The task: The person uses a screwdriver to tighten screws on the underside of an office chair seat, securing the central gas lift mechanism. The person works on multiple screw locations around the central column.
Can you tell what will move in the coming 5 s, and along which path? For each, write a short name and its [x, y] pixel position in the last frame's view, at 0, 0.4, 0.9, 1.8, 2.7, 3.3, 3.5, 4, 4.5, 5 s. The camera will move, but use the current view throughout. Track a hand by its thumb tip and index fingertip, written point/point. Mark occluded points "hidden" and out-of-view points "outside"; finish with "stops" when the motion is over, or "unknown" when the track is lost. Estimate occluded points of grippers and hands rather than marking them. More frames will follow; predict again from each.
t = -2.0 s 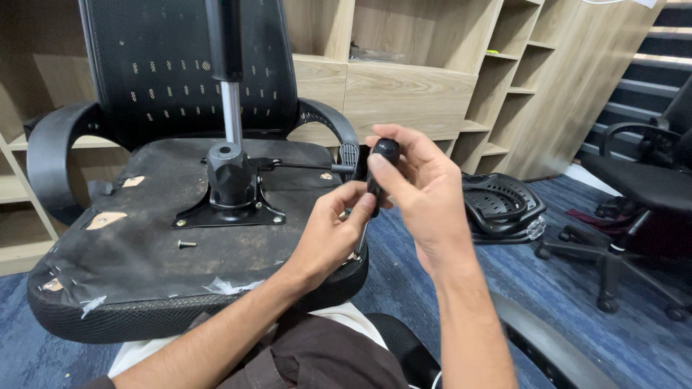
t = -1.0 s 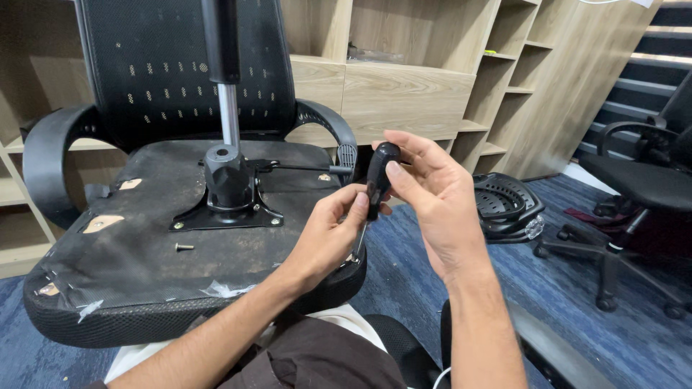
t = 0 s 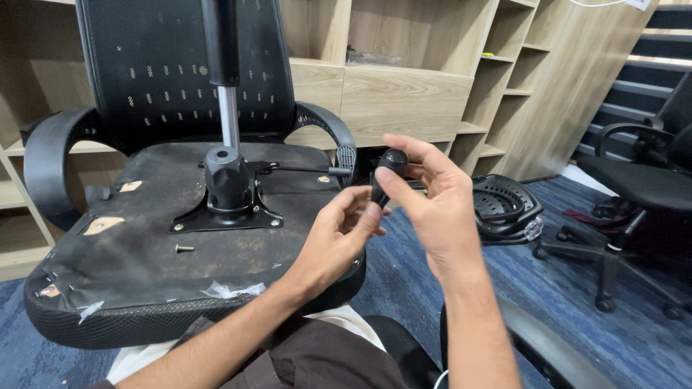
left hand: [375, 209]/[378, 195] [372, 206]/[381, 198] [376, 208]/[386, 203] [372, 205]/[382, 196] [371, 209]/[383, 209] [384, 211]/[378, 196] [373, 206]/[381, 196] [378, 207]/[376, 192] [376, 210]/[380, 197] [378, 208]/[384, 200]
right hand: [378, 175]/[384, 139] [386, 169]/[386, 142] [387, 168]/[390, 139] [388, 159]/[385, 138] [398, 152]/[380, 136] [367, 168]/[382, 146] [389, 161]/[380, 137] [360, 166]/[379, 148] [372, 168]/[380, 144] [373, 169]/[377, 140]

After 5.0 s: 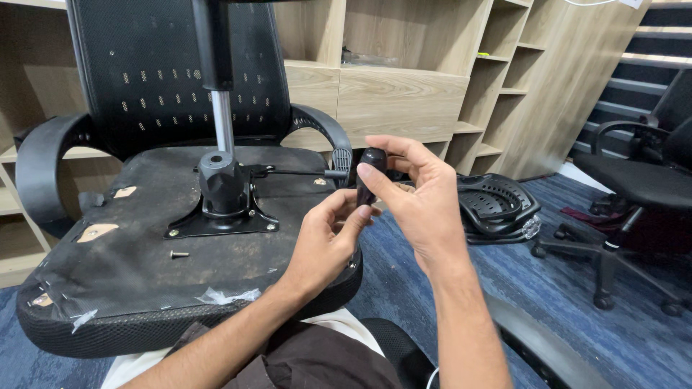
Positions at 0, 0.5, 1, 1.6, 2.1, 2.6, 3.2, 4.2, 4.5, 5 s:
right hand: [364, 171]/[367, 141] [363, 168]/[362, 144] [373, 166]/[368, 143] [371, 166]/[371, 139] [376, 162]/[376, 136] [371, 162]/[373, 139] [369, 160]/[366, 135] [354, 168]/[366, 151] [368, 175]/[360, 145] [377, 176]/[365, 143]

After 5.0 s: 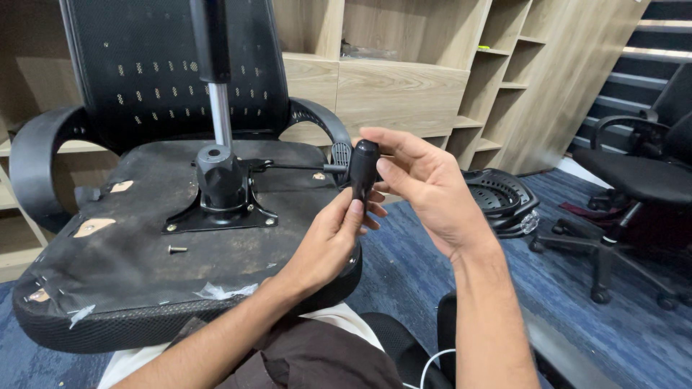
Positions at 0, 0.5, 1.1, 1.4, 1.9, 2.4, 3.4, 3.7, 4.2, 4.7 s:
left hand: [360, 202]/[380, 196] [365, 200]/[373, 188] [364, 198]/[370, 183] [371, 202]/[369, 195] [367, 201]/[371, 191] [368, 205]/[377, 197] [366, 194]/[370, 180] [368, 195]/[367, 178] [362, 195]/[369, 182] [366, 196]/[375, 189]
right hand: [377, 166]/[364, 133] [374, 157]/[366, 132] [373, 155]/[368, 133] [355, 164]/[365, 135] [344, 165]/[352, 132] [351, 155]/[363, 133] [357, 152]/[363, 130] [368, 146]/[366, 122] [374, 147]/[367, 121] [376, 143]/[362, 128]

